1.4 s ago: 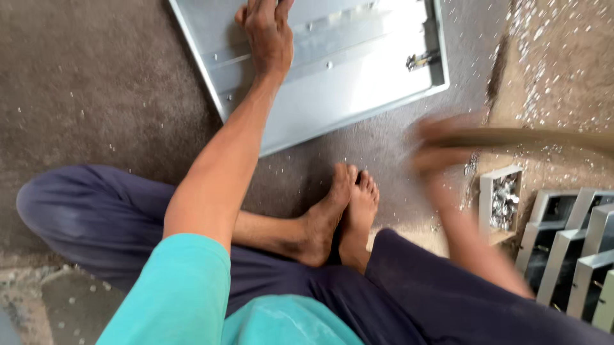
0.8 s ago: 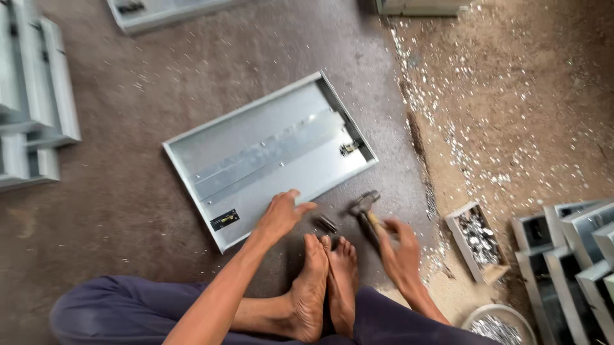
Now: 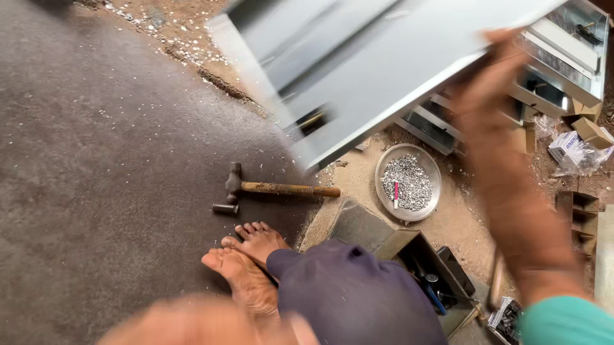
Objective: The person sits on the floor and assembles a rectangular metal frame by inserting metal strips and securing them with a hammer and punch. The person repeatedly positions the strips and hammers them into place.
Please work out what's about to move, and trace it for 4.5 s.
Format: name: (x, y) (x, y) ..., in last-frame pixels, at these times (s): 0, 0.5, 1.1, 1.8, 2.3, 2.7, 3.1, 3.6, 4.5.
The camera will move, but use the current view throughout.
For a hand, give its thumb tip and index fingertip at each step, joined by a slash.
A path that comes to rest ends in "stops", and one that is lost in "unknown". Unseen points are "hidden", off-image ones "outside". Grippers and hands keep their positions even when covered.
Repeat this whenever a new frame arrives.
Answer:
metal tray panel with riveted strips: (384, 53) (492, 58) hidden hidden hidden hidden hidden hidden hidden
plain metal tray panel with two black latches: hidden hidden hidden hidden hidden (58, 290) (101, 270) (110, 264) (117, 235)
ball-peen hammer with yellowish wooden handle: (273, 188) (273, 188) (273, 188) (273, 188) (273, 188) (273, 188) (273, 188) (269, 177) (188, 239)
left hand: (308, 249)/(286, 206) (325, 231)/(312, 200) (270, 247)/(257, 224) outside outside (160, 267)/(128, 266) (156, 299)/(149, 300) (148, 248)/(121, 241) outside
right hand: (478, 25)/(467, 37) (377, 133)/(386, 118) (387, 106)/(379, 91) (210, 224)/(194, 208) (227, 216)/(221, 211) (197, 228)/(180, 217) (211, 198)/(206, 188) (284, 186)/(280, 167) (213, 249)/(196, 226)

